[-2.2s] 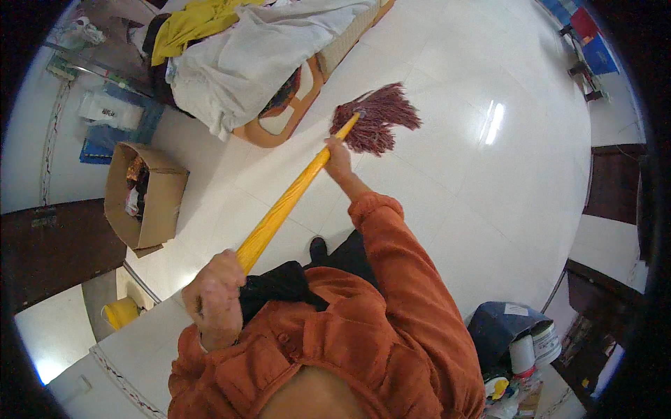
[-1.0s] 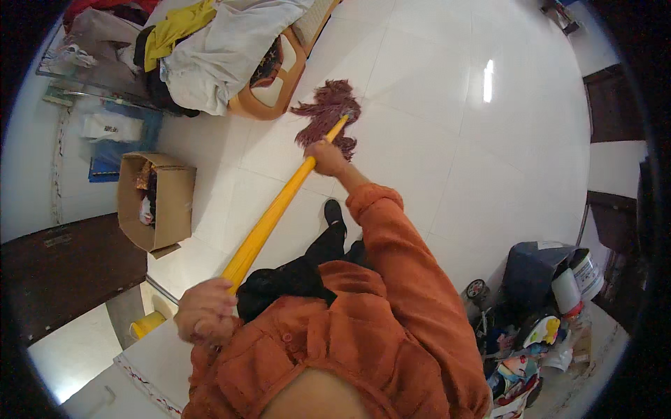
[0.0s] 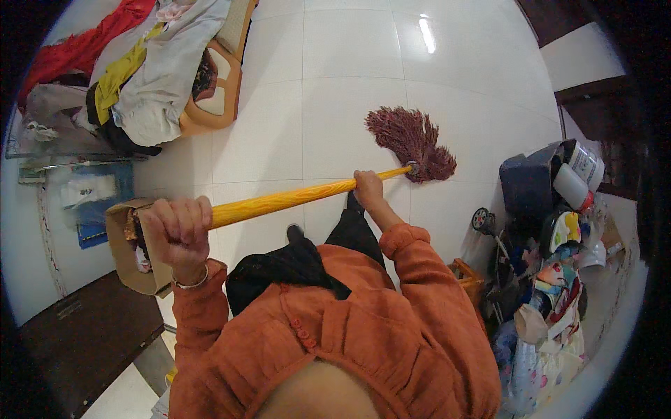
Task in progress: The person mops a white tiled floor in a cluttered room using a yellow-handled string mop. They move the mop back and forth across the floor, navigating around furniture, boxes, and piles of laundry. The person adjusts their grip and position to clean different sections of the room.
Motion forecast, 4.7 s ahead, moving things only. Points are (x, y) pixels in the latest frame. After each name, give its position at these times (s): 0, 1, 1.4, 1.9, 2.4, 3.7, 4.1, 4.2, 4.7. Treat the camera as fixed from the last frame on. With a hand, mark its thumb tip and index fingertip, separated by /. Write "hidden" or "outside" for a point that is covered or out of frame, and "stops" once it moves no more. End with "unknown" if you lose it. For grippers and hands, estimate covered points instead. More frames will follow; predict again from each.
yellow-handled string mop: (344, 185) (212, 248) (247, 268) (356, 251) (330, 280) (280, 287) (344, 300) (359, 299) (301, 315)
left hand: (140, 216)/(171, 235) (123, 394)/(126, 389) (145, 407)/(158, 400) (190, 361)/(210, 355) (183, 323)/(195, 327) (113, 335)/(111, 340) (221, 361)/(216, 354) (235, 362)/(235, 359) (174, 357)/(178, 351)
right hand: (358, 182)/(358, 181) (208, 260)/(206, 259) (256, 249)/(253, 246) (354, 221)/(351, 218) (351, 250)/(350, 247) (261, 278)/(258, 273) (348, 265)/(348, 262) (365, 261)/(365, 257) (324, 276)/(325, 272)

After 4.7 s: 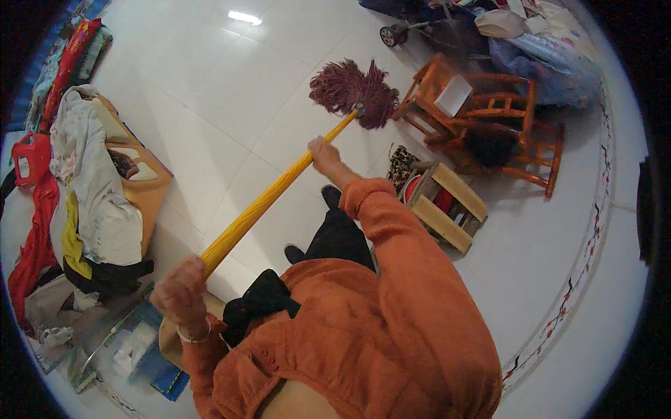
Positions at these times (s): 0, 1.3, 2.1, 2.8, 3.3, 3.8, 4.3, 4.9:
yellow-handled string mop: (305, 161) (318, 241) (294, 272) (250, 303) (317, 251) (301, 274) (219, 340) (219, 349)
left hand: (169, 290)/(187, 298) (200, 380)/(218, 384) (202, 391)/(218, 395) outside (229, 375)/(240, 377) (212, 377)/(227, 382) outside outside
right hand: (317, 156)/(312, 150) (323, 225)/(321, 222) (307, 248)/(304, 242) (251, 317)/(251, 310) (326, 236)/(326, 230) (324, 242)/(321, 239) (232, 307)/(235, 305) (229, 332)/(229, 328)

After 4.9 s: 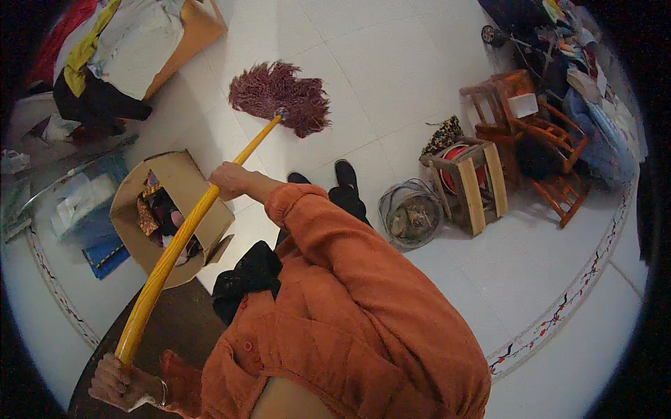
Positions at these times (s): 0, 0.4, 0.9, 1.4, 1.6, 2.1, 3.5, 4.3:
yellow-handled string mop: (212, 194) (301, 168) (308, 187) (201, 220) (194, 217) (236, 128) (121, 192) (89, 177)
left hand: (100, 387)/(118, 389) (103, 330)/(132, 344) (97, 241)/(117, 268) (29, 284)/(34, 287) (28, 297)/(29, 292) (72, 271)/(64, 253) (59, 326)/(81, 338) (50, 259)/(56, 270)
right hand: (221, 192)/(223, 188) (299, 171)/(300, 165) (309, 174)/(316, 174) (220, 205)/(227, 201) (211, 194)/(221, 196) (274, 113)/(278, 119) (174, 164)/(170, 159) (132, 159)/(128, 157)

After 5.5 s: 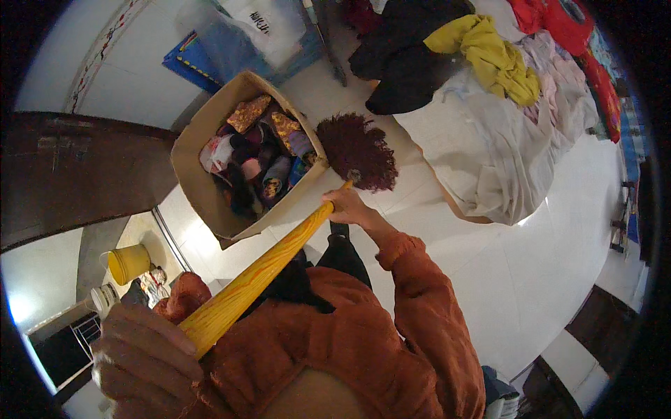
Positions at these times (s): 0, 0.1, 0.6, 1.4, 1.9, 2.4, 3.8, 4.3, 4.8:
yellow-handled string mop: (323, 212) (337, 217) (342, 253) (408, 238) (370, 187) (401, 207) (183, 145) (194, 99) (189, 90)
left hand: (98, 276)/(102, 316) (91, 258)/(92, 296) (175, 221)/(204, 237) (440, 163)/(411, 191) (437, 91)/(432, 115) (358, 117)/(354, 142) (85, 219)/(90, 213) (155, 129)/(152, 128) (154, 88)/(145, 98)
right hand: (336, 213)/(334, 203) (341, 225)/(341, 216) (363, 250)/(366, 246) (393, 236)/(395, 231) (394, 230)/(395, 226) (396, 230)/(396, 224) (226, 153)/(228, 147) (217, 112)/(219, 108) (209, 112)/(208, 104)

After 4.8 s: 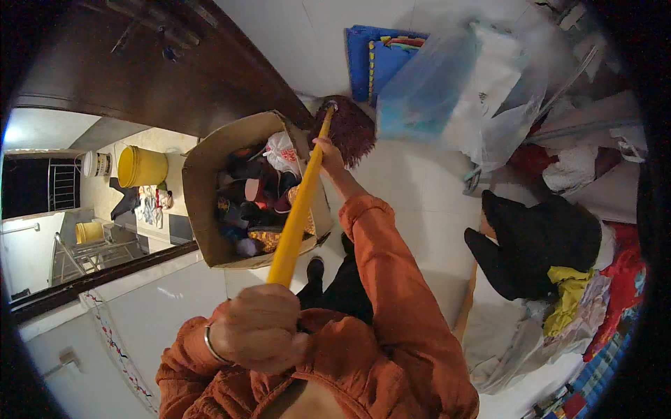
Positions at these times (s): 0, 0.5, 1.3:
yellow-handled string mop: (315, 162) (281, 204) (293, 168)
left hand: (300, 331)/(275, 339) (56, 294)/(51, 266) (208, 330)/(229, 337)
right hand: (311, 151)/(315, 139) (292, 204)/(297, 197) (298, 164)/(297, 157)

